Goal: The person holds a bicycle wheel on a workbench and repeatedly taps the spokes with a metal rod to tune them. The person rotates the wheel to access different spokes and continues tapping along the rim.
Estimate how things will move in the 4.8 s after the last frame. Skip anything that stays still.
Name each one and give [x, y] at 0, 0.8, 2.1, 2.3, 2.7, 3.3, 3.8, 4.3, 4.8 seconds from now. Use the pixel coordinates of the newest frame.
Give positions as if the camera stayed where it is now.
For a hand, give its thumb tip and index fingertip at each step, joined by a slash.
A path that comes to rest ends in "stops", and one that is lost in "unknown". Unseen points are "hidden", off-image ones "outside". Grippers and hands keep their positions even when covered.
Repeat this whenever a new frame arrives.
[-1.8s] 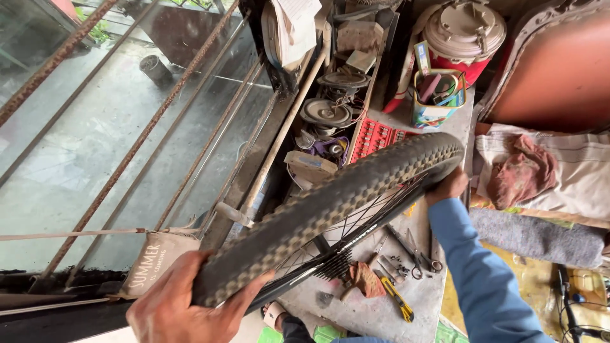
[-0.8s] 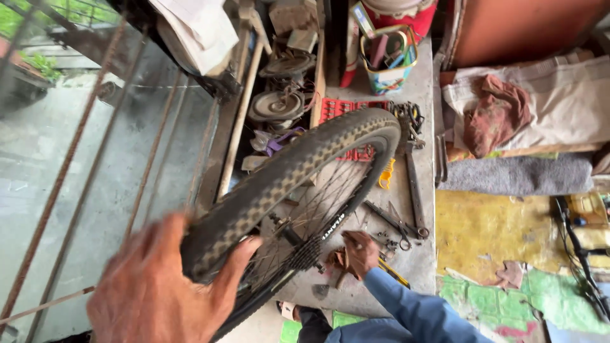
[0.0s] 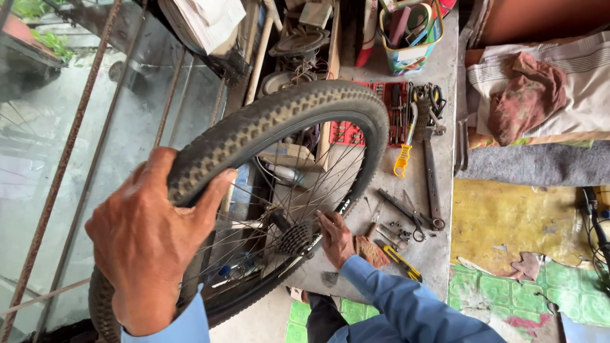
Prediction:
bicycle wheel with knobby tire: [250, 217] [247, 209] [239, 216] [239, 214] [238, 215] [262, 240] [283, 220] [260, 230] [237, 227]
left hand: [229, 178]/[180, 178] [229, 157]/[180, 155] [218, 162]/[167, 151] [216, 161]/[170, 157] [215, 160]/[168, 156] [214, 274]/[170, 256] [198, 308]/[179, 291] [257, 225]/[198, 188] [249, 187]/[200, 169]
right hand: [323, 217]/[316, 201] [316, 229]/[309, 216] [325, 203]/[325, 195] [314, 214]/[313, 203] [311, 213]/[311, 203] [338, 198]/[333, 200] [372, 140]/[366, 143] [353, 146]/[344, 149] [332, 186]/[325, 175]

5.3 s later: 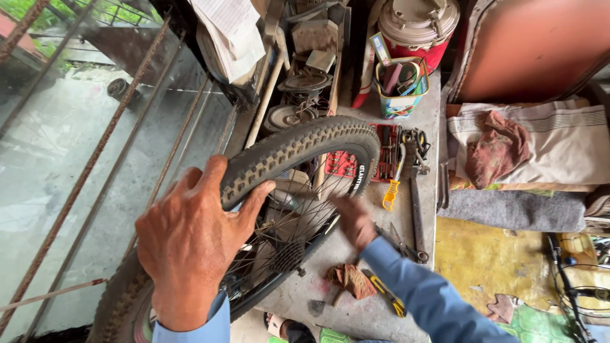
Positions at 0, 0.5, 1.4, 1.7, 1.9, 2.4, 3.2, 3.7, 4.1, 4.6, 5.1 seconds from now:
bicycle wheel with knobby tire: [248, 232] [252, 230] [245, 235] [243, 241] stops
left hand: [267, 192]/[221, 168] [272, 187]/[229, 167] [279, 185]/[233, 165] [284, 182]/[243, 154] [290, 186]/[250, 157] [290, 189]/[250, 158] [288, 186]/[248, 158] [288, 186]/[246, 158] [289, 188]/[249, 159] [286, 186]/[244, 154] [282, 186]/[241, 158]
right hand: [340, 209]/[324, 185] [330, 214]/[314, 202] [334, 210]/[320, 193] [358, 185]/[344, 169] [336, 213]/[321, 200] [334, 214]/[319, 205] [338, 210]/[324, 197] [341, 213]/[325, 198] [345, 210]/[330, 193] [335, 221]/[320, 205] [337, 210]/[323, 197]

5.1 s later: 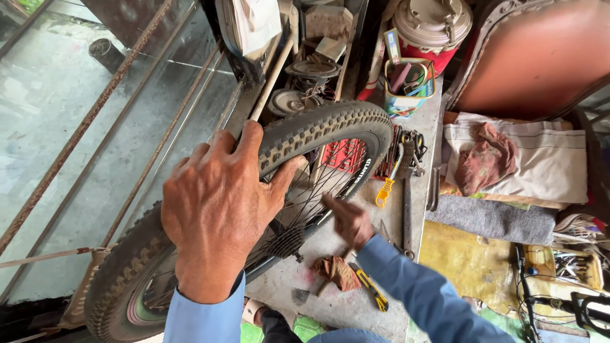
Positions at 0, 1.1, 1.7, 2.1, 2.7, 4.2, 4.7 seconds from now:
left hand: [295, 165]/[253, 130] [298, 168]/[258, 135] [294, 165]/[251, 136] [295, 163]/[255, 130] [298, 164]/[256, 132] [291, 161]/[245, 141] [287, 160]/[240, 133]
right hand: [333, 201]/[320, 186] [349, 180]/[343, 167] [331, 203]/[313, 193] [338, 201]/[321, 193] [334, 205]/[323, 187] [337, 188]/[324, 176] [348, 177]/[339, 165]

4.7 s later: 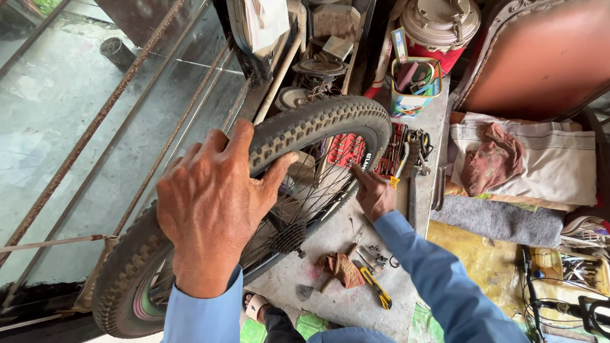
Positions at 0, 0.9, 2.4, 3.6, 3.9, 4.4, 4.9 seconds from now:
left hand: [291, 159]/[245, 131] [291, 158]/[245, 130] [281, 161]/[231, 132] [281, 160]/[233, 129] [281, 160]/[234, 129] [279, 159]/[233, 130] [280, 162]/[230, 134]
right hand: [353, 177]/[345, 165] [351, 178]/[340, 161] [336, 189]/[323, 176] [329, 198]/[310, 187] [324, 196]/[310, 183] [327, 201]/[310, 191] [338, 181]/[322, 172]

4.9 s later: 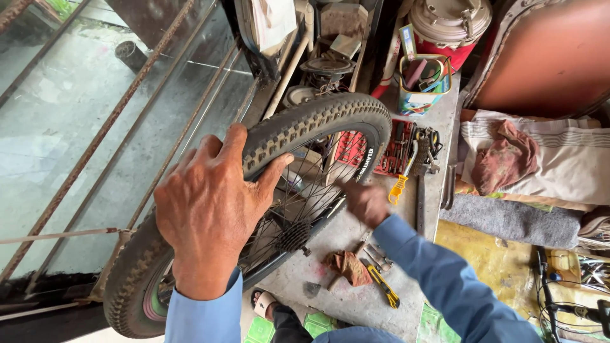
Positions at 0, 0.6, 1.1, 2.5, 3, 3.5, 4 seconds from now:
small reddish-brown rag: [349, 267] [349, 267] [349, 267] [356, 212] [343, 186] [335, 204] [341, 189]
right hand: [347, 180]/[331, 171] [354, 174]/[344, 154] [349, 173]/[341, 156] [364, 192]/[365, 194] [344, 169]/[344, 161] [339, 192]/[332, 191] [341, 179]/[333, 173]

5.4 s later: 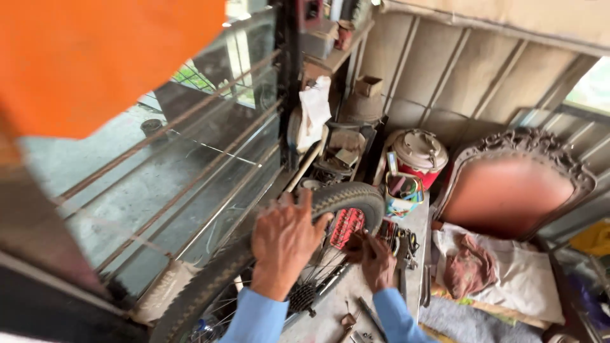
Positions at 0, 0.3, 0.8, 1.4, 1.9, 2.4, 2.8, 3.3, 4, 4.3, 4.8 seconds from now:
bicycle wheel with knobby tire: [272, 281] [264, 285] [267, 275] [298, 275] [314, 267] [311, 269] [322, 275] [332, 278] [327, 270] [328, 280] [289, 301]
small reddish-brown rag: [356, 246] [329, 270] [330, 265] [339, 272] [344, 293] [355, 252] [405, 240] [382, 207] [426, 189] [428, 211] [373, 236]
left hand: [327, 216]/[299, 193] [331, 210]/[307, 182] [334, 205]/[308, 182] [349, 214]/[327, 186] [353, 215]/[330, 188] [365, 216]/[343, 186] [381, 230]/[354, 201] [347, 232]/[325, 200] [241, 310]/[213, 315] [248, 322]/[218, 314] [226, 334]/[183, 328]
right hand: [365, 237]/[364, 231] [328, 265]/[318, 251] [327, 266]/[317, 248] [339, 273]/[327, 257] [341, 285]/[335, 280] [364, 242]/[366, 231] [423, 238]/[426, 228] [385, 200]/[377, 201] [429, 188]/[418, 189] [434, 203]/[421, 207] [377, 209]/[365, 218]

